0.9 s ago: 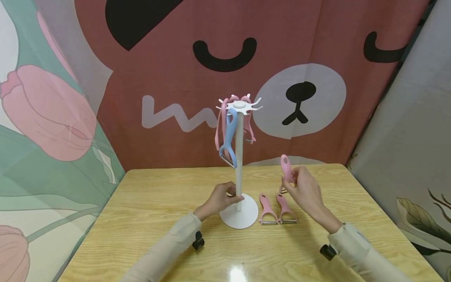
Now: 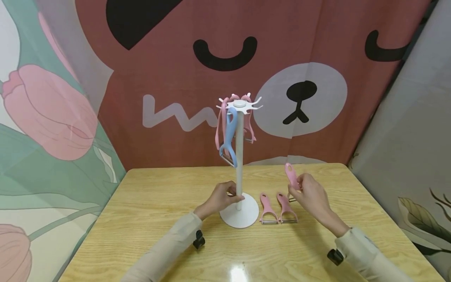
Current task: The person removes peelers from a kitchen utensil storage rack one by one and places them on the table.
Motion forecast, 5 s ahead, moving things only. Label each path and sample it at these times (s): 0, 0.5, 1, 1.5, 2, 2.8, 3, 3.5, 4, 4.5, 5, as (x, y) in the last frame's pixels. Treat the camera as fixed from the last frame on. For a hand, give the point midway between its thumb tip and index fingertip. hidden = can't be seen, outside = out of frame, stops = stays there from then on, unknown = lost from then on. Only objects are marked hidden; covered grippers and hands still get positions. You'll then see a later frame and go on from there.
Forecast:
pink Y-shaped peeler: (292, 180) (292, 182) (297, 186) (300, 189) (301, 193) (303, 201) (304, 202) (303, 204) stops
right hand: (296, 185) (296, 187) (300, 191) (303, 196) (305, 199) (305, 205) stops

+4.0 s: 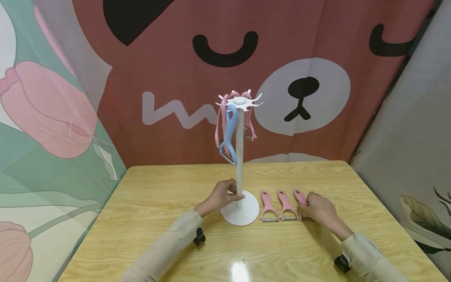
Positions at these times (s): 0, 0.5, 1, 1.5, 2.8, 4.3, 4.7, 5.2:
right hand: (307, 206) (307, 206) (307, 204) (305, 202) (299, 190) (292, 181) (291, 178) (288, 177)

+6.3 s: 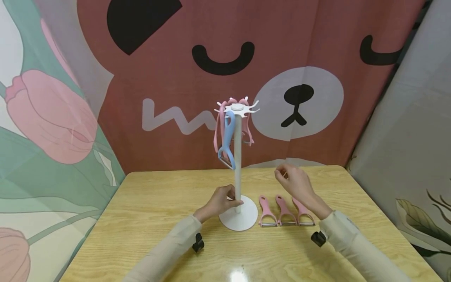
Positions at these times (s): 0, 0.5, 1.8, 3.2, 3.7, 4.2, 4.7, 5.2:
right hand: (278, 172) (275, 166) (267, 148) (255, 124) (250, 121) (250, 124) stops

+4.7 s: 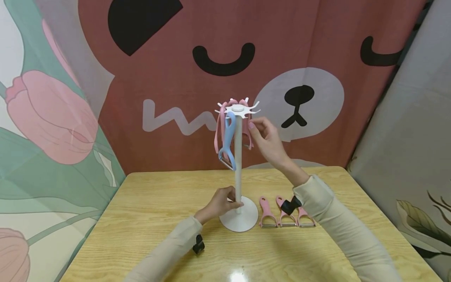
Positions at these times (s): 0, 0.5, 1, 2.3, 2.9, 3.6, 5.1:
pink Y-shaped peeler: (247, 126) (247, 126) (247, 125) (252, 119) (255, 123) (259, 129) (268, 141)
right hand: (251, 125) (250, 127) (251, 124) (257, 117) (261, 118) (261, 125) (270, 141)

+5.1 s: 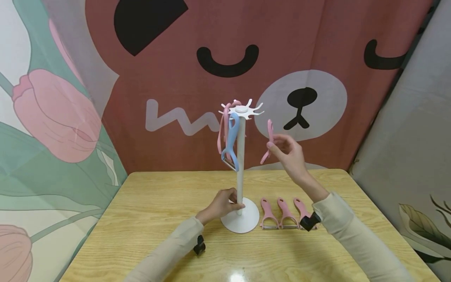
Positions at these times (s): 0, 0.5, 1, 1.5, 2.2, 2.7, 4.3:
pink Y-shaped peeler: (271, 143) (274, 148) (279, 152) (283, 158) (292, 166) (296, 172) (312, 188)
right hand: (272, 142) (276, 148) (281, 152) (286, 157) (295, 166) (299, 171) (314, 187)

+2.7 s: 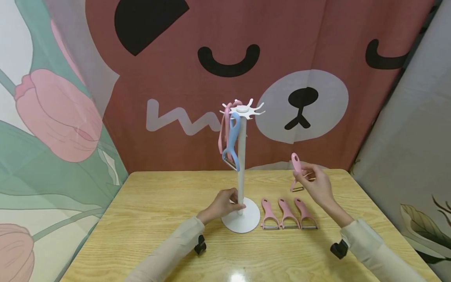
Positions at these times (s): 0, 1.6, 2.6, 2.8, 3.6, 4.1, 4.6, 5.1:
pink Y-shaped peeler: (297, 172) (313, 188) (318, 196) (319, 198) (321, 207) stops
right hand: (300, 171) (315, 187) (319, 197) (321, 199) (323, 206) stops

